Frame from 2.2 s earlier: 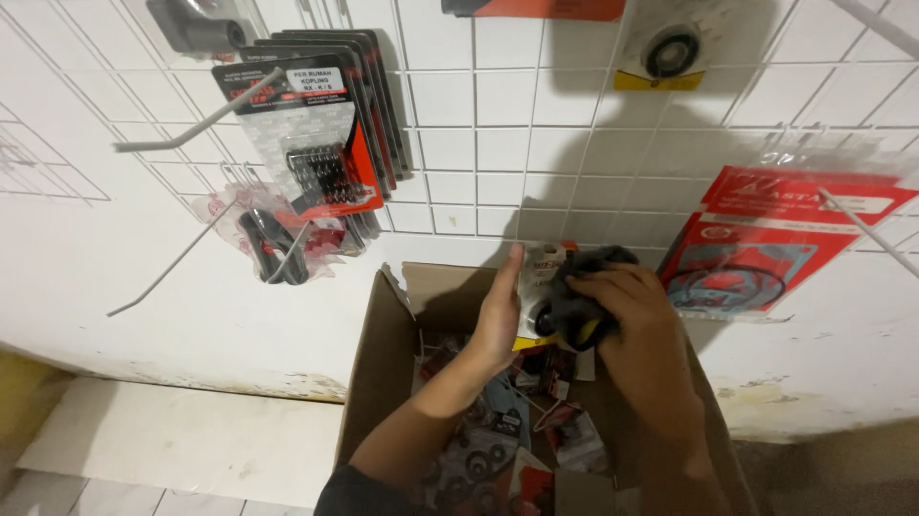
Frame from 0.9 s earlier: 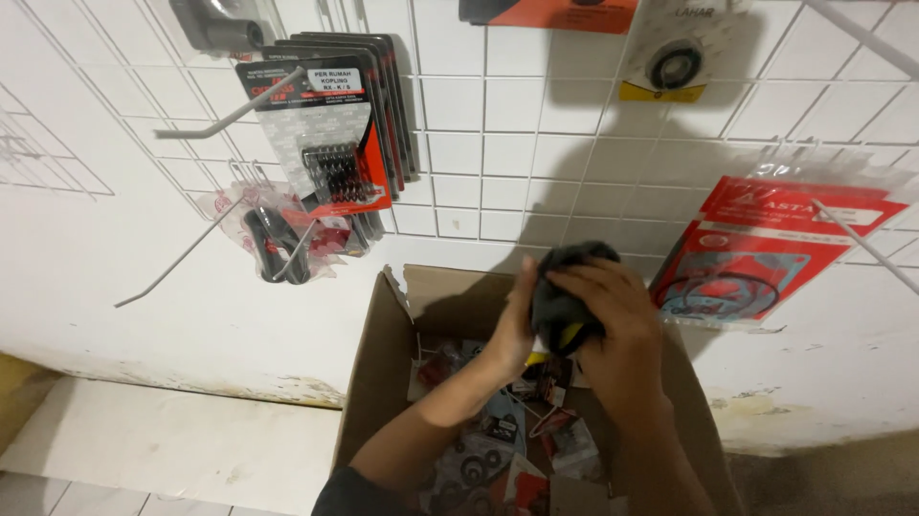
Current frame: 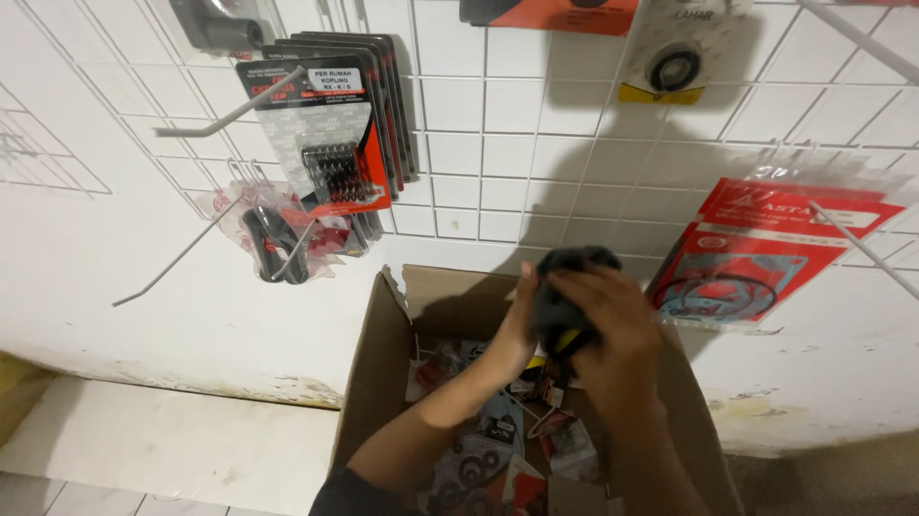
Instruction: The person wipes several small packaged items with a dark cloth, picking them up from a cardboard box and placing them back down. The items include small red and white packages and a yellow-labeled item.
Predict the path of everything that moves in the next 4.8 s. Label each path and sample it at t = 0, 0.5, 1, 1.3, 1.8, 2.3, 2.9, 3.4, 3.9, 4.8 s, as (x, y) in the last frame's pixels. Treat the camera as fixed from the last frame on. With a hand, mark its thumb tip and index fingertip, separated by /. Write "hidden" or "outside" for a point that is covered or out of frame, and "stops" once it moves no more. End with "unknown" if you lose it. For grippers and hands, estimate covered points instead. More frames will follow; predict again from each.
dark gray cloth with yellow patch: (563, 298) (572, 300) (544, 303) (513, 330) (540, 314) (525, 306) (539, 300) (548, 298) (589, 329) (532, 305)
white and yellow bearing package: (536, 317) (536, 307) (513, 273) (493, 270) (508, 284) (504, 263) (523, 269) (532, 278) (541, 288) (549, 254)
left hand: (535, 251)/(553, 249) (536, 242)/(554, 238) (466, 242)/(520, 221) (467, 257)/(487, 224) (495, 299)/(514, 256) (466, 250)/(510, 224) (507, 253)/(551, 231) (517, 257)/(553, 243) (539, 247)/(541, 216) (517, 249)/(552, 246)
right hand: (579, 314)/(549, 273) (577, 312)/(558, 278) (579, 336)/(555, 284) (538, 367)/(523, 316) (545, 337)/(547, 289) (551, 318)/(525, 280) (562, 311)/(536, 278) (554, 300)/(537, 276) (555, 296)/(577, 282) (522, 318)/(528, 288)

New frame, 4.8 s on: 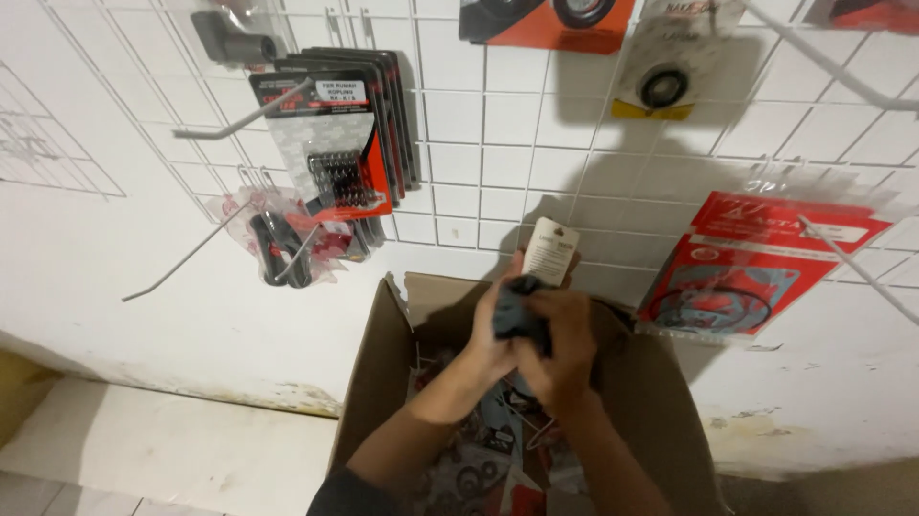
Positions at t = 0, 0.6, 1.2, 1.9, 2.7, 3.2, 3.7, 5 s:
dark gray cloth with yellow patch: (520, 312) (595, 277) (527, 319) (567, 296) (512, 462) stops
white and yellow bearing package: (544, 267) (561, 294) (561, 280) (567, 283) (525, 268) (694, 240) (869, 156) (757, 96)
left hand: (513, 261)/(548, 259) (551, 265)/(578, 246) (523, 265)/(565, 263) (548, 279)/(567, 272) (538, 259)/(520, 230) (672, 238)/(675, 202) (805, 182)/(835, 126) (698, 145)/(690, 81)
right hand: (517, 328)/(523, 298) (592, 254)/(623, 237) (497, 333)/(530, 314) (559, 290)/(584, 284) (512, 385)/(519, 358) unknown

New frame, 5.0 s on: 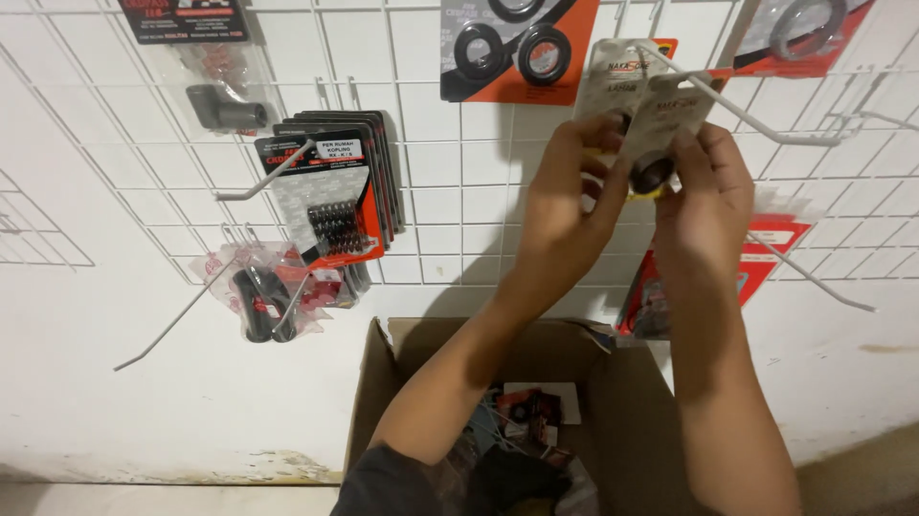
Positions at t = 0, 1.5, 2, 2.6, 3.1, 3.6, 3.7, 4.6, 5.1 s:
dark gray cloth with yellow patch: (514, 480) (514, 480) (514, 480) (526, 487) (541, 450) (557, 336) (620, 325) (502, 255) (479, 270)
white and yellow bearing package: (665, 133) (592, 140) stops
red and clear plastic parts packet: hidden hidden hidden hidden (484, 469) (530, 356) (546, 342) (517, 322) (512, 320)
left hand: (628, 173)/(614, 125) (586, 214)/(562, 157) (503, 397)/(498, 403) (503, 462)/(518, 442) (499, 473)/(494, 459) (540, 345)/(544, 333) (537, 322)/(534, 311) (490, 286)/(538, 287) (489, 298)/(527, 293)
right hand: (686, 141)/(671, 129) (643, 175)/(656, 161) (515, 439)/(519, 434) (526, 498)/(514, 487) (558, 471)/(523, 423) (632, 400)/(599, 322) (650, 380)/(654, 298) (528, 362)/(518, 362) (540, 377)/(506, 364)

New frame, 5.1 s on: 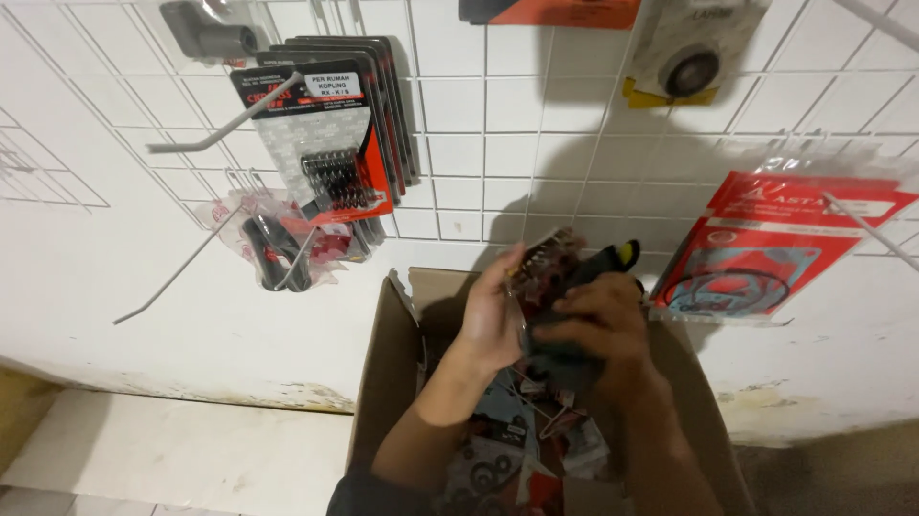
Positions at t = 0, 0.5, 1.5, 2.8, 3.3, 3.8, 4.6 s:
red and clear plastic parts packet: (544, 277) (570, 334) (570, 338) hidden hidden (557, 291) (539, 285)
left hand: (521, 251)/(564, 248) (548, 252)/(596, 261) (570, 280)/(614, 307) (591, 291)/(609, 267) (586, 274)/(611, 276) (548, 251)/(587, 251) (497, 233)/(543, 235)
right hand: (573, 344)/(535, 326) (618, 303)/(616, 306) (602, 299)/(602, 311) (599, 310)/(597, 321) (592, 317)/(588, 324) (566, 325)/(564, 329) (547, 342)/(566, 324)

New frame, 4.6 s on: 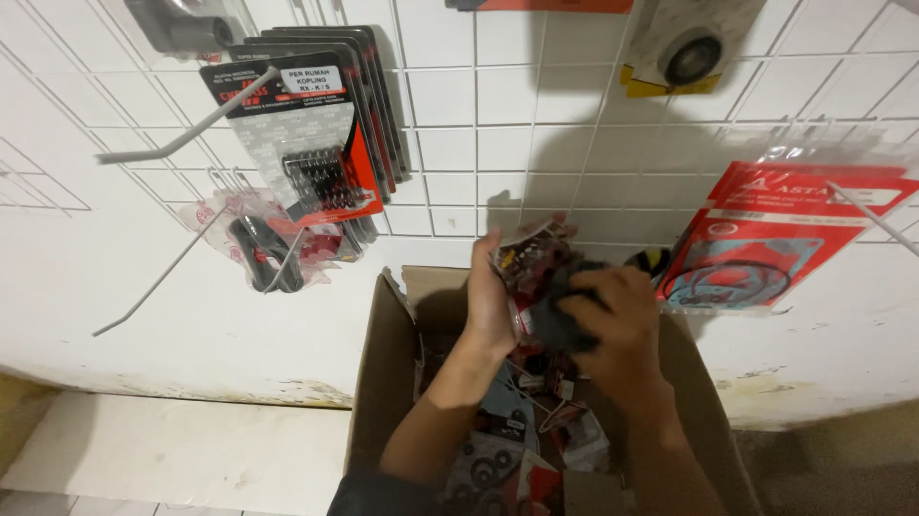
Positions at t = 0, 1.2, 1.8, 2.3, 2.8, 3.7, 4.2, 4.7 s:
dark gray cloth with yellow patch: (572, 305) (593, 303) (624, 296) (599, 294) (608, 353) (595, 319) (559, 317) (558, 332)
red and clear plastic parts packet: (533, 272) (548, 329) (567, 315) (554, 294) (547, 273) (566, 298) (574, 277) (581, 289)
left hand: (489, 220)/(537, 221) (555, 250)/(577, 301) (568, 259)/(569, 316) (552, 238)/(547, 226) (500, 224)/(505, 219) (572, 264)/(571, 251) (573, 283)/(585, 279) (578, 277)/(591, 281)
right hand: (540, 331)/(560, 312) (577, 312)/(574, 308) (616, 294)/(615, 288) (594, 320)/(587, 285) (614, 371)/(591, 323) (600, 313)/(596, 290) (559, 325)/(567, 291) (552, 340)/(561, 298)

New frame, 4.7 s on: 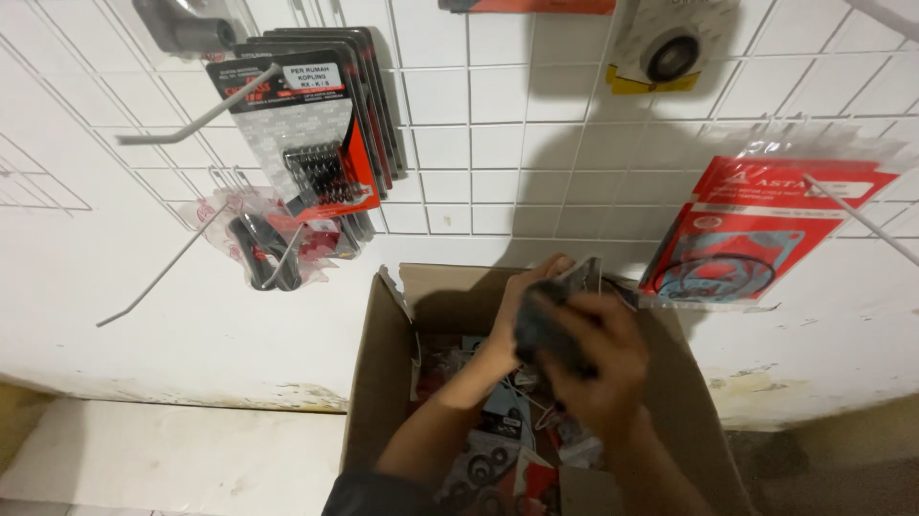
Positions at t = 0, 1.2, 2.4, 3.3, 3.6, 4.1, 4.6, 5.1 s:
dark gray cloth with yellow patch: (549, 328) (504, 331) (556, 308) (561, 331) (589, 322) (584, 326) stops
red and clear plastic parts packet: (572, 287) (546, 278) (518, 273) (508, 281) (528, 315) stops
left hand: (568, 275)/(581, 279) (512, 258)/(530, 251) (517, 269)/(534, 251) (502, 279)/(497, 251) (520, 317)/(578, 285) (552, 279)/(581, 274) (565, 289)/(577, 271) (560, 299)/(575, 273)
right hand: (543, 337)/(551, 295) (506, 345)/(511, 306) (563, 335)/(538, 297) (561, 338)/(544, 311) (599, 295)/(623, 265) (585, 292)/(598, 282) (588, 300)/(602, 280) (583, 306)/(597, 286)

